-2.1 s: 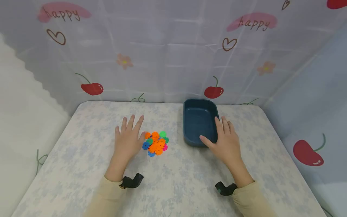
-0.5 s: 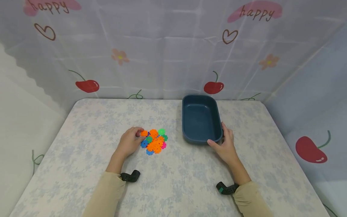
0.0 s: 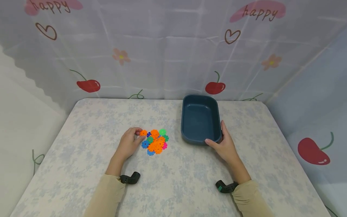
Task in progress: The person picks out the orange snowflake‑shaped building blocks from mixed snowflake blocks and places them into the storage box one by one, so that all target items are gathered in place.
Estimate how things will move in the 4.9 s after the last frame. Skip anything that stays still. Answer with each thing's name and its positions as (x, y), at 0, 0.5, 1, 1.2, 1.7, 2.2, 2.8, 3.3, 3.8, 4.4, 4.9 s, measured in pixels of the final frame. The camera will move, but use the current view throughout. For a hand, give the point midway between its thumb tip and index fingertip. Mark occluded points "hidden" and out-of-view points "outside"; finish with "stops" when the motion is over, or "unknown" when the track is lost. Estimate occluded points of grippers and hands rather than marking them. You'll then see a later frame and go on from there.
orange snowflake block: (143, 133) (143, 132) (143, 133) (143, 133) (143, 133) (143, 133) (147, 129) (164, 121) (172, 119) (187, 113) (207, 100)
left hand: (145, 134) (145, 134) (145, 134) (145, 134) (145, 134) (145, 134) (149, 130) (165, 122) (174, 120) (188, 114) (208, 101)

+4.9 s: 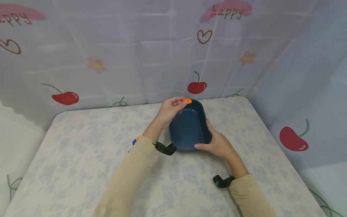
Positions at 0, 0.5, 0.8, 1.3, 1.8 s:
orange snowflake block: (188, 101) (193, 100) (195, 103) (194, 108) (193, 114)
left hand: (189, 102) (195, 100) (197, 102) (196, 108) (195, 114)

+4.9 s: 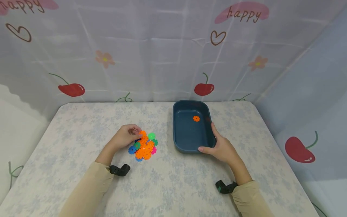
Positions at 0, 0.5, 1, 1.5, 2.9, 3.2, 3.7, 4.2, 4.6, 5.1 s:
orange snowflake block: (143, 134) (142, 131) (160, 123) (185, 117) (200, 126) stops
left hand: (143, 135) (144, 130) (161, 123) (186, 117) (201, 124) (202, 125) (203, 119) (167, 117) (145, 132) (146, 144)

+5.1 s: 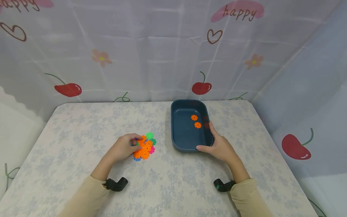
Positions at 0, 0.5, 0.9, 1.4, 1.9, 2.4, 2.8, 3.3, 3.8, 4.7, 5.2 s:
orange snowflake block: (143, 139) (143, 137) (143, 136) (145, 137) (144, 134) (143, 129) (142, 129) (143, 130) (146, 126) (192, 126) (199, 129)
left hand: (144, 143) (143, 136) (143, 137) (145, 137) (145, 132) (145, 127) (144, 127) (147, 129) (150, 125) (196, 128) (203, 130)

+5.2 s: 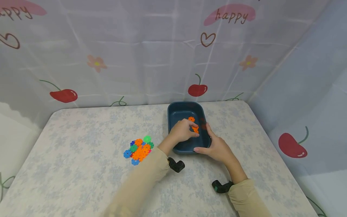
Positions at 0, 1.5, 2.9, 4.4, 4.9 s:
orange snowflake block: (136, 156) hidden (137, 154) (140, 149) (161, 138)
left hand: (200, 131) (199, 133) (138, 152) (144, 150) (164, 140)

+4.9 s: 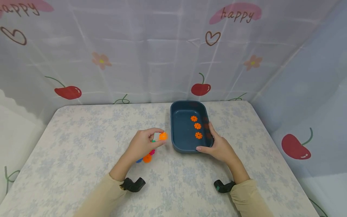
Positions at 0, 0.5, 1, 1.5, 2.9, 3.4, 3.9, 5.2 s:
orange snowflake block: (163, 136) (186, 132) (195, 136) (194, 142) stops
left hand: (167, 138) (189, 133) (199, 138) (198, 143) (151, 154) (151, 161) (151, 163) (151, 165)

